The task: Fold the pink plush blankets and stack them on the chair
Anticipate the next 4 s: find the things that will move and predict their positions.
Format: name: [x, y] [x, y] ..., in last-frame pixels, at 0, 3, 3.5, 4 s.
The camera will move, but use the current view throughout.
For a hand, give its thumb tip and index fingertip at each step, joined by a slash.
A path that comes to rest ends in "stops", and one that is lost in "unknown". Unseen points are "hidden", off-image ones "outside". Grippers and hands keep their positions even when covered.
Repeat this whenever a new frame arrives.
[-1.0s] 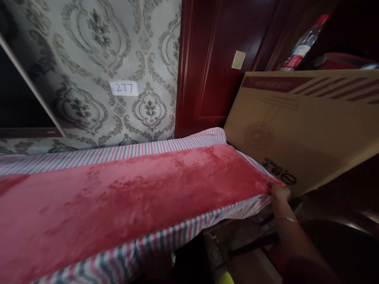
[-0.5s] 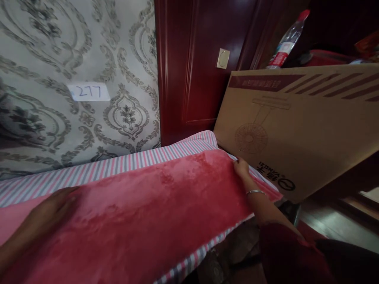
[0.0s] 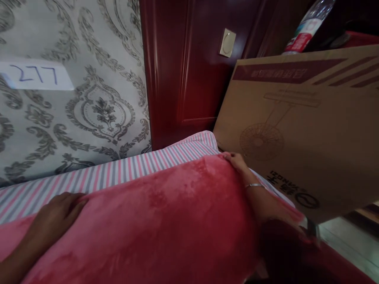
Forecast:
pink plush blanket: [142, 229] [137, 225] [131, 223] [147, 240]
right hand: [223, 155]/[225, 157] [242, 172]/[241, 170] [234, 167]/[237, 167] unknown

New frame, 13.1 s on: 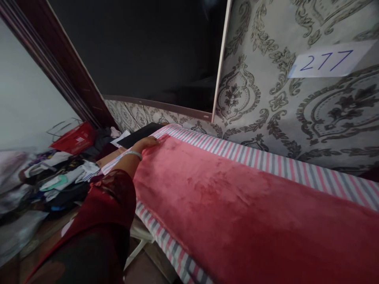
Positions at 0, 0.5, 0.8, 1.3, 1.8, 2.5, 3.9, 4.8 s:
pink plush blanket: [261, 217] [316, 273] outside outside outside outside outside [340, 279]
left hand: [162, 144]/[159, 144] [161, 146]/[163, 142] [195, 165]/[204, 157] [228, 182]/[231, 172] [215, 170]/[219, 164] [219, 269]/[227, 239] [208, 200]/[210, 179] [213, 150]/[205, 151]

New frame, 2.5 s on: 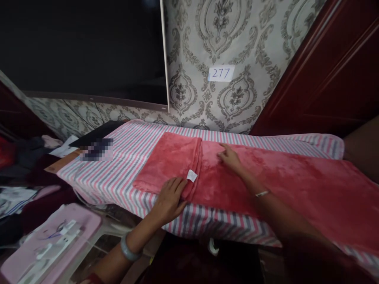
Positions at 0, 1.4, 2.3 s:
pink plush blanket: [261, 185] [255, 184] [237, 179]
left hand: [184, 199]/[186, 181] [173, 168]/[173, 155] [172, 135]/[167, 137]
right hand: [219, 152]/[219, 144] [184, 149]/[192, 140] [185, 151]/[193, 143]

